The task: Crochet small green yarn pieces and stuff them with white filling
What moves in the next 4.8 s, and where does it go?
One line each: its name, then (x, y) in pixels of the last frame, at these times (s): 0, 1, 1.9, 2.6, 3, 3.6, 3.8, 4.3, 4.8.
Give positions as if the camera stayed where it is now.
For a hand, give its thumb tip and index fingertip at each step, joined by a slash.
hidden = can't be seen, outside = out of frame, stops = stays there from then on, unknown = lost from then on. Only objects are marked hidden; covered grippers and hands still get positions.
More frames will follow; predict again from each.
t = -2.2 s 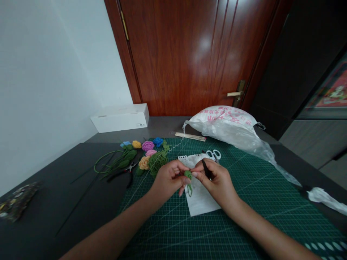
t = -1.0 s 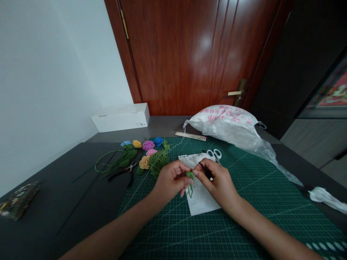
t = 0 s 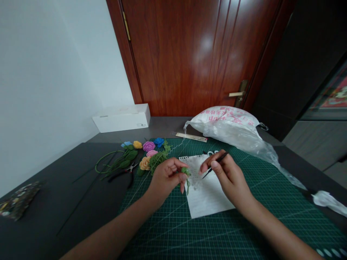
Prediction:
small green crochet piece with trailing yarn: (185, 171) (185, 175) (182, 168) (186, 176) (186, 176) (183, 168) (184, 171) (184, 172) (186, 178)
black tweezers: (215, 164) (197, 175) (197, 172) (203, 189) (196, 183) (195, 173) (195, 176) (201, 181) (202, 185)
left hand: (189, 175)/(187, 170) (184, 178)/(187, 172) (185, 173)/(180, 167) (176, 176)/(187, 177) (181, 176)/(190, 176) (184, 163)/(184, 168) (186, 165)/(185, 169) (189, 173)/(185, 172) (189, 183)/(187, 180)
right hand: (210, 163)/(207, 170) (202, 177)/(195, 179) (193, 171)/(192, 183) (191, 179)/(192, 195) (190, 179)/(191, 190) (192, 174)/(193, 186) (191, 175)/(191, 187) (192, 178)/(192, 189) (191, 184)/(193, 196)

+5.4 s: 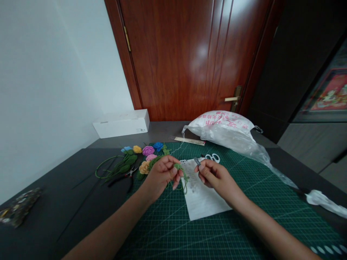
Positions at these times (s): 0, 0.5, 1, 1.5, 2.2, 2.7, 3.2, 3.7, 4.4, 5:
small green crochet piece with trailing yarn: (178, 167) (186, 178) (187, 177) (187, 175) (187, 173) (188, 175) (187, 177) (179, 167) (174, 162) (172, 166)
black tweezers: (202, 167) (199, 176) (201, 180) (204, 173) (202, 171) (198, 175) (198, 173) (209, 165) (210, 187) (210, 187)
clump of white filling: (196, 164) (196, 164) (196, 164) (196, 164) (196, 164) (196, 164) (196, 164) (196, 164) (196, 164) (192, 176)
left hand: (181, 168)/(179, 166) (190, 184)/(185, 176) (191, 182)/(190, 177) (191, 180)/(186, 174) (189, 178)/(188, 171) (191, 181)/(193, 173) (192, 181)/(193, 177) (182, 173)/(184, 166) (176, 160)/(175, 164) (176, 163)/(175, 167)
right hand: (196, 166)/(196, 174) (189, 180)/(193, 182) (195, 178)/(198, 185) (191, 175)/(195, 180) (192, 169)/(196, 177) (190, 175)/(193, 178) (189, 176)/(193, 179) (198, 163)/(198, 165) (215, 164)/(213, 165) (191, 183)/(186, 174)

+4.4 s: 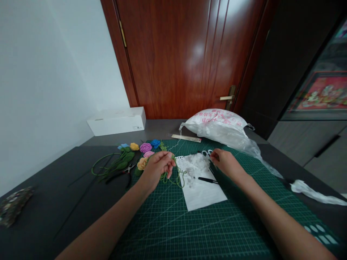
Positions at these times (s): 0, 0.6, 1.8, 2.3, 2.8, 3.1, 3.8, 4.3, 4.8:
small green crochet piece with trailing yarn: (172, 157) (171, 160) (171, 160) (177, 162) (165, 151) (155, 147) (159, 147) (174, 161) (176, 164)
dark-handled crochet hook: hidden hidden (203, 151) (194, 151) (188, 163) (189, 182) (165, 213) (204, 150) (199, 152)
clump of white filling: (196, 161) (191, 167) (183, 144) stops
left hand: (175, 154)/(173, 158) (175, 157)/(173, 161) (170, 160)/(174, 158) (178, 163)/(179, 160) (168, 155)/(165, 150) (158, 150)/(155, 145) (162, 150)/(160, 147) (175, 161)/(178, 159) (177, 164)/(181, 163)
right hand: (211, 159)/(209, 160) (188, 177)/(183, 169) (198, 154)/(201, 159) (186, 160)/(184, 161) (180, 167)/(180, 180) (177, 184)/(175, 197) (168, 221)/(167, 218) (205, 145)/(197, 151) (198, 148)/(194, 155)

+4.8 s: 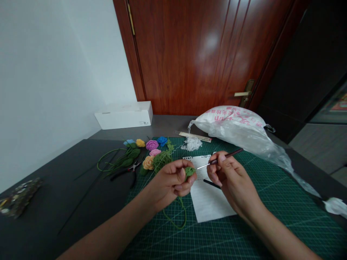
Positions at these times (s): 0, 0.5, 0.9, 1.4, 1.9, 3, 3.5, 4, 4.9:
small green crochet piece with trailing yarn: (189, 172) (191, 174) (194, 174) (199, 178) (208, 165) (218, 100) (223, 108) (222, 108) (222, 113)
dark-handled crochet hook: (219, 160) (210, 165) (206, 166) (209, 163) (208, 158) (240, 95) (246, 92) (249, 90) (238, 97)
left hand: (191, 173)/(195, 170) (195, 178)/(196, 171) (196, 178)/(197, 172) (199, 180)/(199, 174) (186, 166)/(185, 146) (228, 102)/(206, 76) (235, 106)/(209, 73) (237, 114)/(182, 58) (201, 94)/(202, 89)
right hand: (219, 154)/(211, 161) (210, 158)/(205, 165) (210, 162)/(206, 164) (207, 163)/(204, 163) (213, 154)/(211, 154) (242, 91)/(234, 97) (251, 88)/(243, 95) (249, 87)/(239, 94) (240, 91)/(233, 98)

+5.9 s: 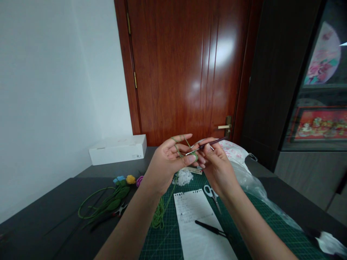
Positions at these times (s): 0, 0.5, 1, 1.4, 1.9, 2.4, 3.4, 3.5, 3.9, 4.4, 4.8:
dark-handled crochet hook: (205, 146) (210, 148) (218, 149) (223, 149) (222, 149) (222, 145) (224, 145) (225, 146) (228, 146) (246, 151) (250, 190)
left hand: (199, 158)/(192, 136) (205, 166)/(192, 132) (204, 167)/(191, 131) (204, 167)/(191, 133) (208, 168)/(192, 133) (209, 162)/(192, 137) (207, 167)/(196, 138) stops
right hand: (205, 144)/(203, 146) (204, 148)/(206, 152) (213, 145)/(217, 150) (213, 146)/(218, 149) (210, 151)/(213, 150) (220, 144)/(221, 148) (222, 145)/(221, 149) (222, 145)/(222, 148) (226, 145)/(225, 149) (226, 153)/(227, 154) (213, 169)/(209, 170)

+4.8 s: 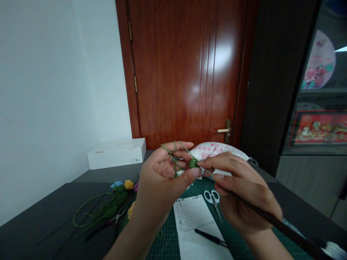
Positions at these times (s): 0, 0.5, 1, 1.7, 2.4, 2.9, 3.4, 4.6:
small green crochet piece with trailing yarn: (194, 164) (195, 164) (193, 164) (191, 161) (187, 157) (189, 163) (198, 167) (199, 165)
dark-handled crochet hook: (247, 202) (238, 214) (247, 195) (219, 207) (227, 210) (228, 151) hidden (222, 154)
left hand: (204, 173)/(191, 147) (207, 173)/(189, 143) (204, 169)/(185, 144) (201, 165)/(181, 139) (195, 160)/(173, 128) (195, 167)/(185, 135) (201, 165)/(190, 140) (209, 171)/(197, 145)
right hand: (209, 178)/(205, 180) (215, 185)/(211, 180) (217, 187)/(222, 184) (208, 182)/(197, 182) (213, 183)/(199, 186) (224, 151)/(215, 154) unknown

